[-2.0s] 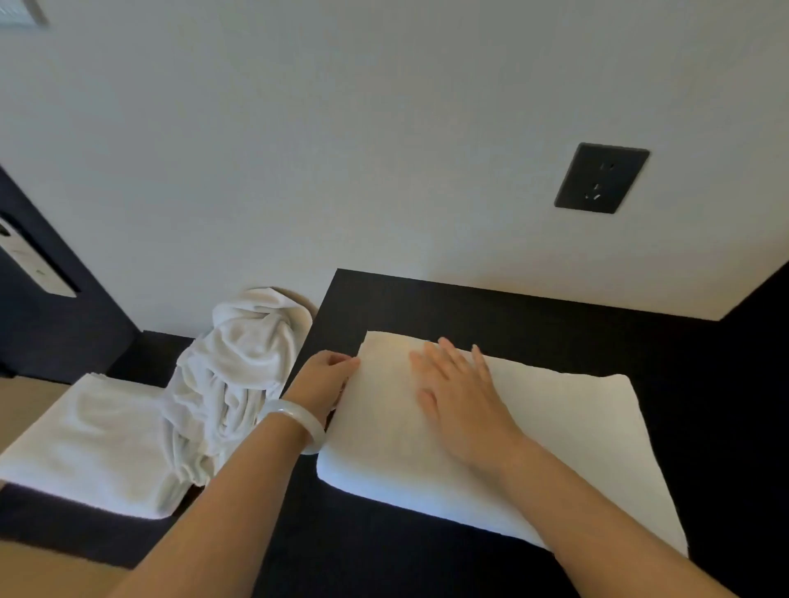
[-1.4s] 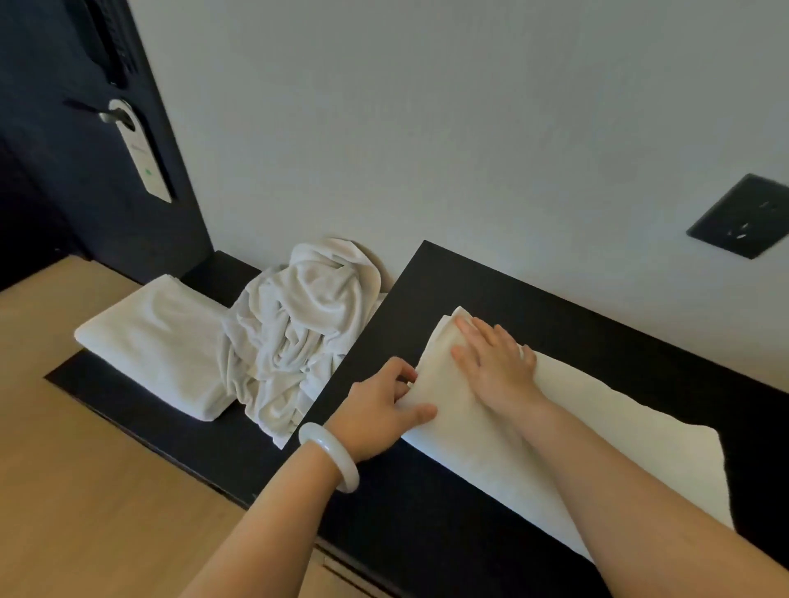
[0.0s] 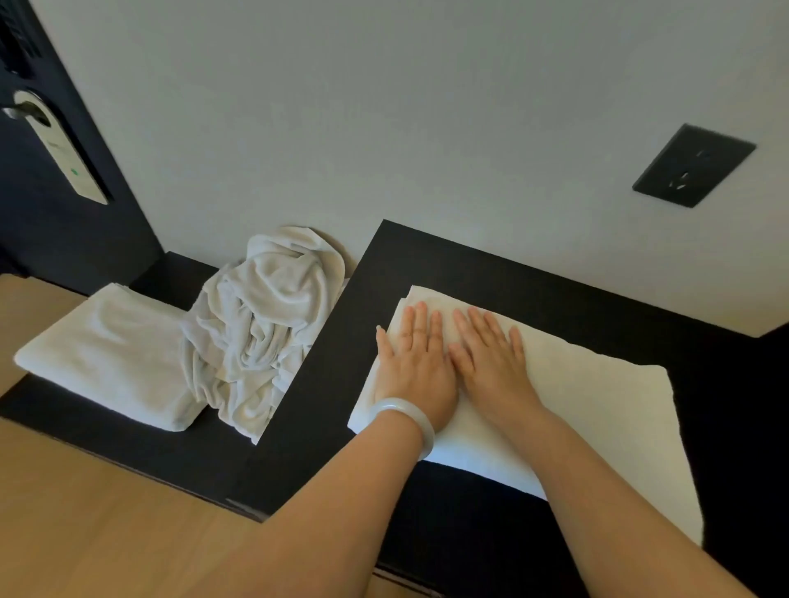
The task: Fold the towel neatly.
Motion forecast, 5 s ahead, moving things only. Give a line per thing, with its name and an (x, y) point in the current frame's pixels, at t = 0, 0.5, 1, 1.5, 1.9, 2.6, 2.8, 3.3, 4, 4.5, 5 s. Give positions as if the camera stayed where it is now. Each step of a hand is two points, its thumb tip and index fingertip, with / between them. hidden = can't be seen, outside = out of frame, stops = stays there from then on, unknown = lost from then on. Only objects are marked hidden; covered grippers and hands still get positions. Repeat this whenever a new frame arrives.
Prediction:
white folded towel: (524, 407) (524, 407) (524, 407) (524, 407) (524, 407) (524, 407) (524, 407) (524, 407) (524, 407) (529, 416) (501, 405)
left hand: (444, 353)/(433, 309) (447, 353)/(434, 310) (534, 396)/(528, 348) (535, 393)/(529, 344) (531, 392)/(529, 345) (595, 387)/(593, 348) (599, 390)/(594, 348) (472, 321)/(459, 297) (480, 364)/(471, 314) (414, 353)/(389, 322) (379, 355)/(372, 364)
right hand: (457, 341)/(462, 306) (490, 387)/(514, 346) (533, 412)/(543, 367) (629, 454)/(650, 415) (620, 434)/(643, 399) (602, 384)/(618, 358) (602, 372)/(617, 356) (604, 376)/(618, 360) (593, 396)/(618, 363) (640, 442)/(645, 445) (593, 394)/(594, 392)

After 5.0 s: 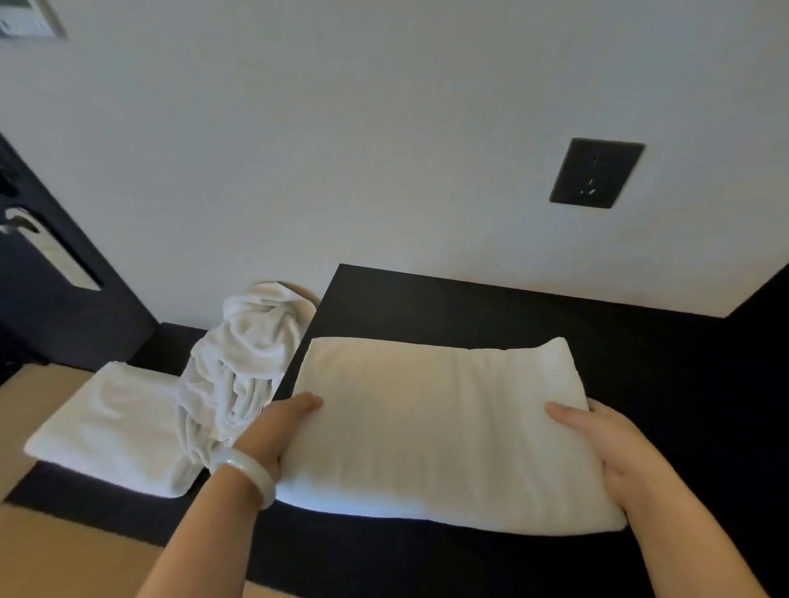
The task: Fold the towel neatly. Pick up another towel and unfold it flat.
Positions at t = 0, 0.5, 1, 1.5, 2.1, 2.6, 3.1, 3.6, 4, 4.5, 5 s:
white folded towel: (444, 434) (164, 451) outside (50, 461) (117, 418) (114, 414) (103, 400) stops
large white towel: (253, 345) (253, 345) (253, 345) (253, 345) (253, 345) (253, 345) (253, 345) (253, 345) (254, 350) (171, 296) (242, 145)
left hand: (327, 400)/(324, 410) (27, 468)/(39, 470) outside outside (62, 393)/(73, 395) (69, 399)/(71, 373) (90, 408)/(110, 371) (185, 349)/(195, 307) (227, 344)/(237, 335) (172, 206)/(180, 193) outside
right hand: (541, 408)/(550, 404) (265, 367)/(287, 349) (121, 445)/(151, 430) (141, 447)/(162, 435) (185, 414)/(214, 423) (174, 423)/(203, 421) (120, 408)/(156, 377) (211, 342)/(249, 311) (244, 321)/(291, 324) (226, 204)/(230, 204) outside

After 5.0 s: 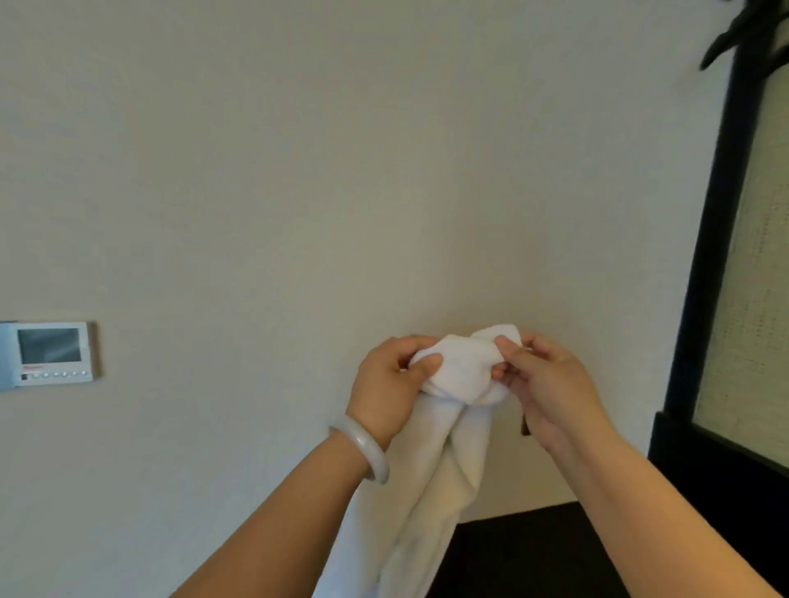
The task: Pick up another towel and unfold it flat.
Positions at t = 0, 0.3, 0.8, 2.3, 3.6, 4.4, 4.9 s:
large white towel: (419, 475) (649, 437) outside (567, 516) outside outside outside
left hand: (440, 356)/(447, 345) (644, 333)/(650, 322) outside/(538, 564) (546, 384)/(553, 402) outside outside (705, 572)/(697, 549)
right hand: (498, 342)/(498, 345) (695, 309)/(692, 307) outside/(624, 541) (570, 484)/(578, 494) (665, 579)/(682, 597) outside (716, 558)/(700, 552)

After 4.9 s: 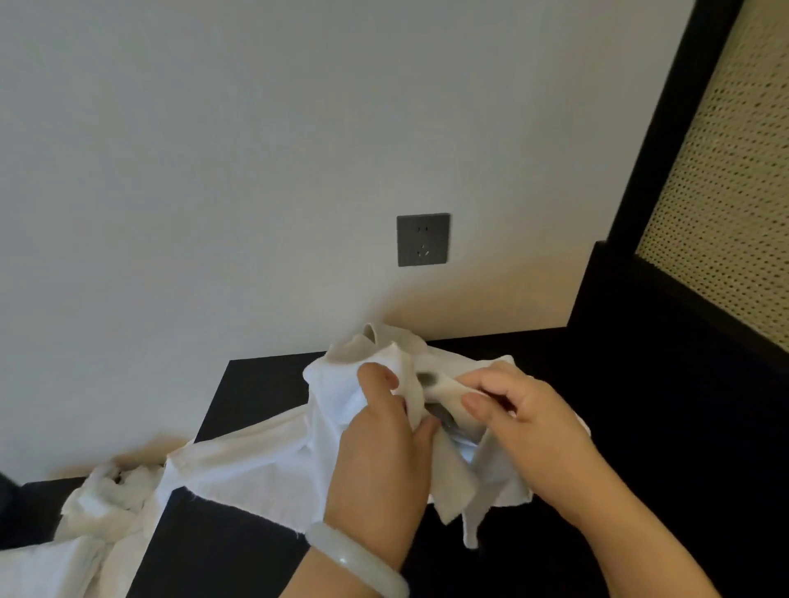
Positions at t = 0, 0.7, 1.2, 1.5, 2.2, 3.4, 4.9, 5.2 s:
large white towel: (401, 432) (396, 436) (370, 431) (374, 422) (433, 440) (475, 476) (489, 461) (465, 236)
left hand: (433, 406)/(408, 383) (373, 386)/(376, 377) (439, 402)/(434, 364) (434, 396)/(452, 385) (431, 424)/(425, 433) (427, 406)/(414, 416) (455, 379)/(447, 389) (324, 77)/(335, 90)
right hand: (459, 393)/(438, 386) (502, 429)/(491, 421) (462, 413)/(448, 403) (485, 426)/(467, 407) (657, 487)/(619, 457) (729, 470)/(721, 461) (716, 413)/(714, 398) (663, 71)/(670, 57)

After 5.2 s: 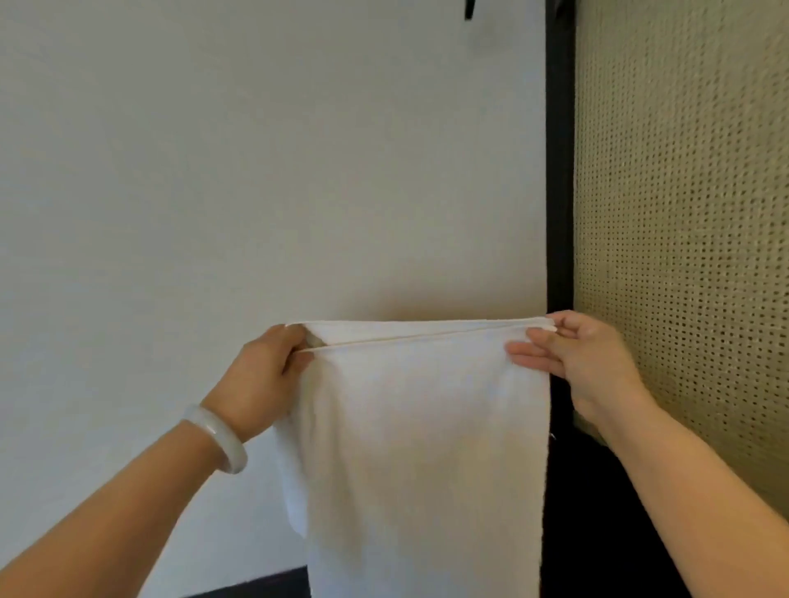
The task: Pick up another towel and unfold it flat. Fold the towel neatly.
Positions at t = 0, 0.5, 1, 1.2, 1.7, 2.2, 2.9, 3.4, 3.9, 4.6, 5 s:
large white towel: (419, 462) (360, 341) (381, 393) (411, 408) (355, 347) (329, 222) (332, 227) (347, 286) outside outside outside
left hand: (307, 351)/(314, 364) (227, 273)/(212, 296) (273, 374)/(241, 390) (310, 443)/(284, 455) (226, 246)/(181, 252) (178, 92)/(123, 53) (205, 183)/(190, 174) (194, 186)/(190, 182) outside outside outside
right hand: (531, 333)/(531, 327) (467, 195)/(472, 183) (462, 225)/(471, 221) (460, 219)/(471, 208) (500, 200)/(501, 194) (501, 91)/(509, 78) (471, 154)/(476, 145) (478, 178)/(481, 169) (533, 558)/(536, 545) outside outside

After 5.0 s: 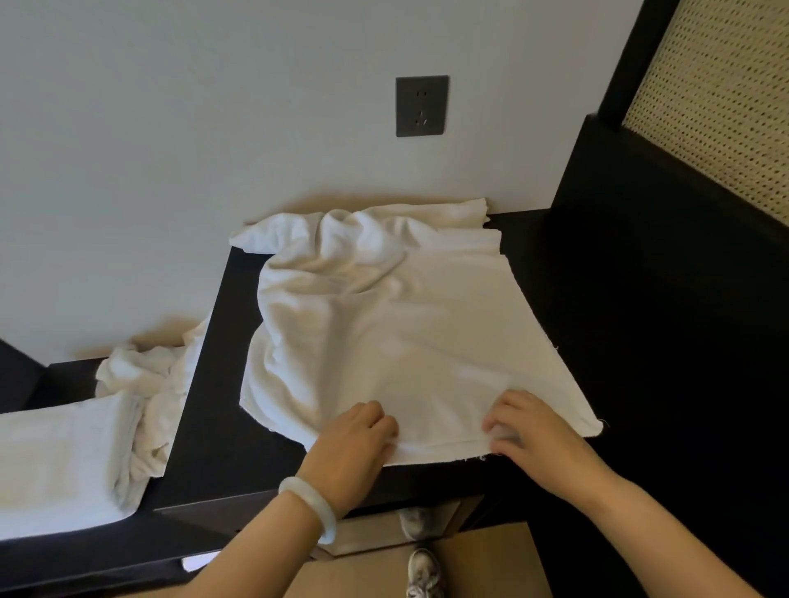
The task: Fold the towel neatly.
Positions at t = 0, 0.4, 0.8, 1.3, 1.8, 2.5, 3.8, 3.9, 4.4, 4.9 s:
large white towel: (401, 333) (404, 339) (400, 339) (426, 335) (434, 334) (419, 332) (376, 340) (376, 340) (380, 341) (375, 347)
left hand: (393, 443)/(391, 444) (390, 454)/(392, 458) (390, 441)/(381, 424) (287, 423)/(280, 380) (318, 360)/(321, 342) (205, 377)/(216, 384) (199, 435)/(190, 436) (210, 446)/(194, 432) (197, 424)/(197, 413) (155, 512)/(135, 472)
right hand: (489, 445)/(482, 438) (502, 446)/(501, 451) (471, 383)/(466, 354) (457, 350)/(459, 335) (385, 374)/(386, 347) (387, 371)/(385, 353) (358, 401)/(369, 354) stops

